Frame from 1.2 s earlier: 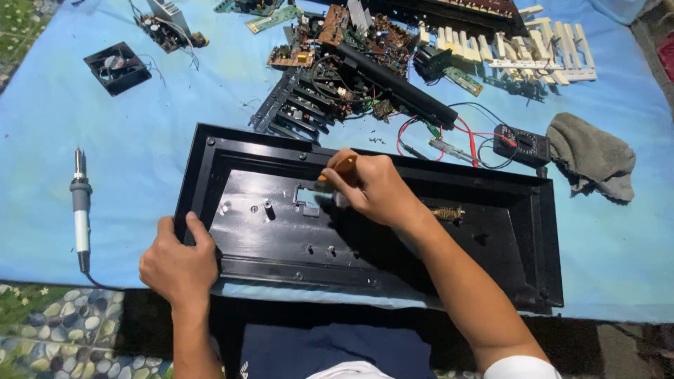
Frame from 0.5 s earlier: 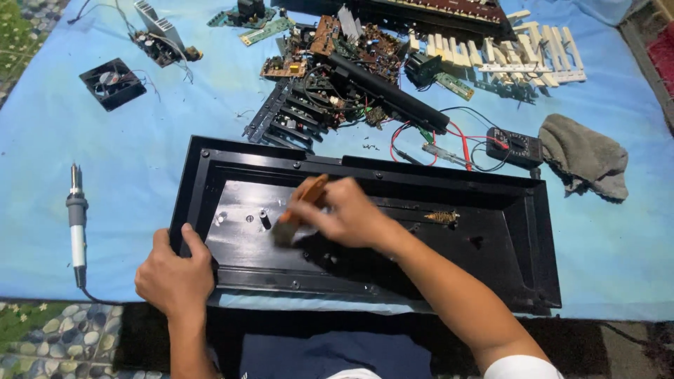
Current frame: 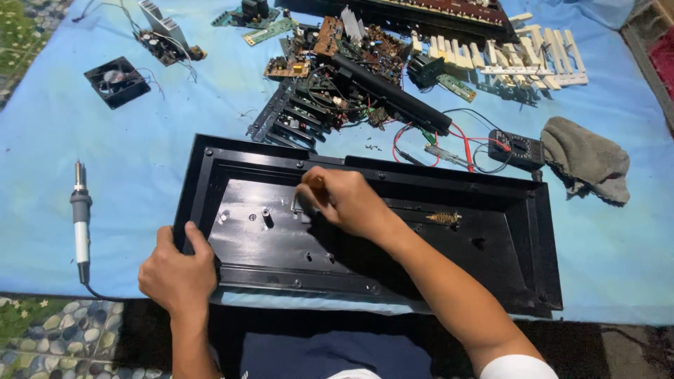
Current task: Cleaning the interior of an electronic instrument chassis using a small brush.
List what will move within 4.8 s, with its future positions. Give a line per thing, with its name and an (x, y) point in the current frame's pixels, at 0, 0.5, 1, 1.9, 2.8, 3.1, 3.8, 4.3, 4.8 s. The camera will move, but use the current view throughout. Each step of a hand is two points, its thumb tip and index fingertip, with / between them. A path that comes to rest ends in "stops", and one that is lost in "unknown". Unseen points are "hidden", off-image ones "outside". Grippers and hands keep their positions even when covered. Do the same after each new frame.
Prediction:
small orange-handled brush: (314, 191) (304, 229) (328, 186) (302, 199) (298, 209) (300, 205) (305, 212) (326, 193) (315, 222)
left hand: (189, 228)/(178, 239) (188, 229)/(176, 239) (189, 228)/(178, 238) (187, 227)/(175, 236) (186, 226)/(174, 237) (186, 225)/(176, 237) (187, 229)/(179, 246) (187, 235)/(179, 252) (192, 238)/(181, 261)
right hand: (301, 191)/(307, 189) (301, 234)/(300, 236) (322, 192)/(319, 184) (300, 201)/(297, 196) (293, 216)/(294, 219) (295, 209)/(299, 213) (299, 218)/(311, 224) (316, 197)/(316, 194) (306, 228)/(318, 235)

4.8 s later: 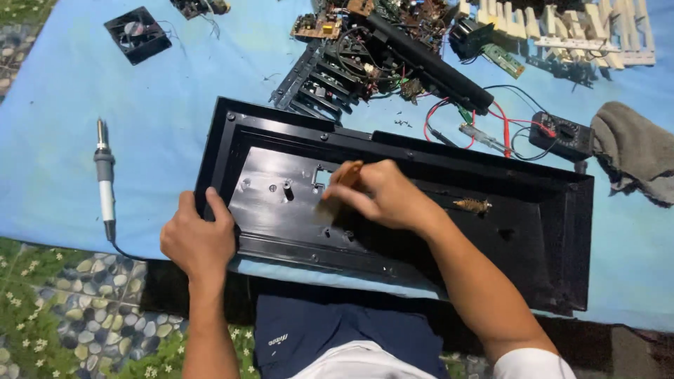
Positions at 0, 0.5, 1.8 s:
small orange-handled brush: (339, 186) (356, 172) (381, 156)
right hand: (329, 192)/(341, 200) (351, 173)/(352, 183) (376, 161)/(375, 159)

